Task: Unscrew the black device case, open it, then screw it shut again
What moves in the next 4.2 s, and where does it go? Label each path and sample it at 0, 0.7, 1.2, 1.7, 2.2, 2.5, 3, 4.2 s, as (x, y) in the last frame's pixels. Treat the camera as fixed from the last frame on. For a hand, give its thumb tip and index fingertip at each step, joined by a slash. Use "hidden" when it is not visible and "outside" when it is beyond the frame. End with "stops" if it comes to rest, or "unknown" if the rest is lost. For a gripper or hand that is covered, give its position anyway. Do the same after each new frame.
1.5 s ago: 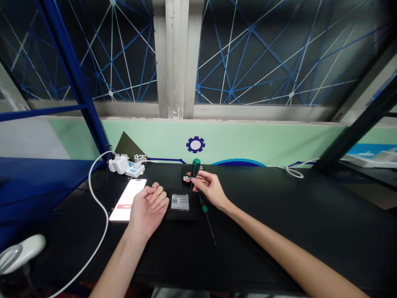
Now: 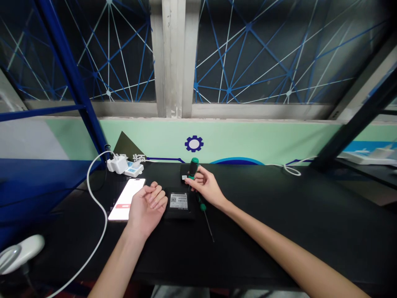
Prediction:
green and black screwdriver: (193, 171) (196, 171) (196, 172) (195, 172) (193, 171) (195, 171) (211, 177) (209, 204)
right hand: (186, 179)/(191, 176) (190, 178)/(188, 173) (187, 179)/(190, 177) (188, 180)/(190, 178) (188, 178)/(192, 177) (188, 177)/(196, 176) (201, 165)/(208, 179) (195, 188)/(197, 186)

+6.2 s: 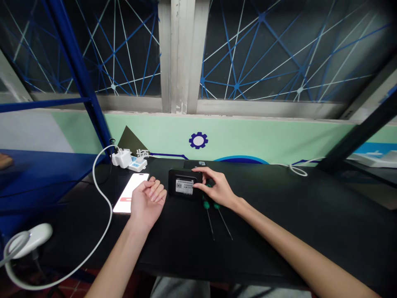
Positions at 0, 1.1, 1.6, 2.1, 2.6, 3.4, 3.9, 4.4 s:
black device case: (185, 185) (183, 193) (182, 193) (172, 186) (171, 174) (170, 170) stops
black device case: (196, 165) (196, 165) (196, 165) (196, 165) (196, 165) (195, 170) (195, 170) (186, 190)
right hand: (194, 184)/(192, 171) (189, 206)/(184, 193) (184, 212)/(181, 183) (173, 202)/(171, 178) (170, 182)/(171, 167) (184, 183)/(187, 159) (190, 182)/(188, 163) (181, 208)/(178, 177)

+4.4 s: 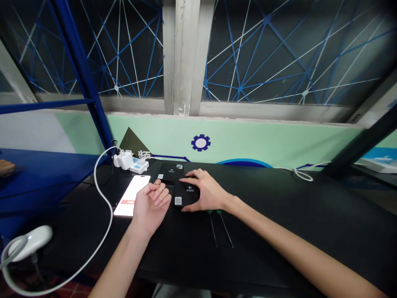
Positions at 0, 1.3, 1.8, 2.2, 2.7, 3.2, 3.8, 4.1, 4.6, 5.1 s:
green and black screwdriver: (220, 214) (220, 214) (220, 214) (220, 214) (220, 214) (227, 196) (229, 199) stops
green and black screwdriver: (210, 213) (210, 213) (210, 213) (210, 213) (210, 213) (210, 213) (223, 193) (223, 192) (224, 191) (226, 191)
black device case: (189, 195) (189, 196) (190, 195) (190, 195) (190, 196) (194, 201) (196, 199) stops
left hand: (161, 188)/(151, 188) (171, 186)/(166, 185) (173, 187)/(174, 187) (178, 191)/(181, 188) (182, 198)/(186, 186) (186, 203)/(191, 189) (187, 190)/(188, 176) (189, 187)/(188, 174) (189, 190)/(192, 185) (192, 204)/(188, 183)
right hand: (183, 212)/(180, 180) (198, 217)/(188, 184) (202, 217)/(192, 184) (204, 205)/(198, 183) (207, 214)/(199, 189) (216, 205)/(210, 189) (218, 204)/(210, 191) stops

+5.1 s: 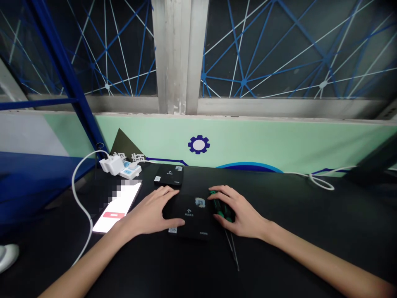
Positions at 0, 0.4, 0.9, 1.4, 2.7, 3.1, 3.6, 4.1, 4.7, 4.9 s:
green and black screwdriver: (220, 213) (221, 214) (221, 214) (221, 214) (221, 214) (221, 214) (220, 212) (213, 208) stops
black device case: (189, 216) (188, 219) (189, 210) (196, 210) (189, 217) stops
left hand: (183, 220)/(181, 192) (182, 229)/(177, 198) (182, 212)/(182, 187) (179, 196)/(182, 196) (177, 200)/(183, 192) (178, 201)/(181, 194) (181, 204)/(184, 194) stops
right hand: (217, 215)/(209, 201) (216, 214)/(208, 201) (218, 206)/(212, 190) (217, 214)/(212, 207) (217, 215)/(210, 212) (218, 199)/(214, 192) (219, 218)/(207, 193) (211, 214)/(203, 193) (217, 198)/(218, 191) (215, 200)/(217, 192)

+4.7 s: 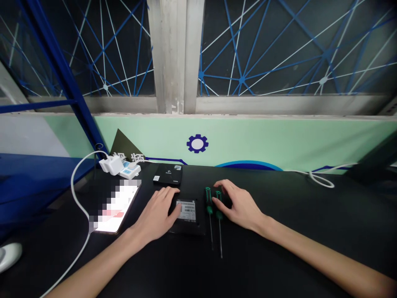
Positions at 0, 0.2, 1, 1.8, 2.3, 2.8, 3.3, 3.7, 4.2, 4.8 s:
green and black screwdriver: (219, 211) (219, 211) (223, 185) (210, 176) (202, 176) (205, 181) (205, 180) (205, 179) (202, 180) (201, 178)
right hand: (215, 197)/(216, 190) (214, 199)/(216, 191) (227, 175)/(220, 175) (213, 168)/(216, 164) (202, 174)/(202, 166) (192, 195)/(197, 190) (194, 193)/(203, 195) (195, 192)/(201, 197) (195, 192)/(195, 196) (195, 191)/(194, 196)

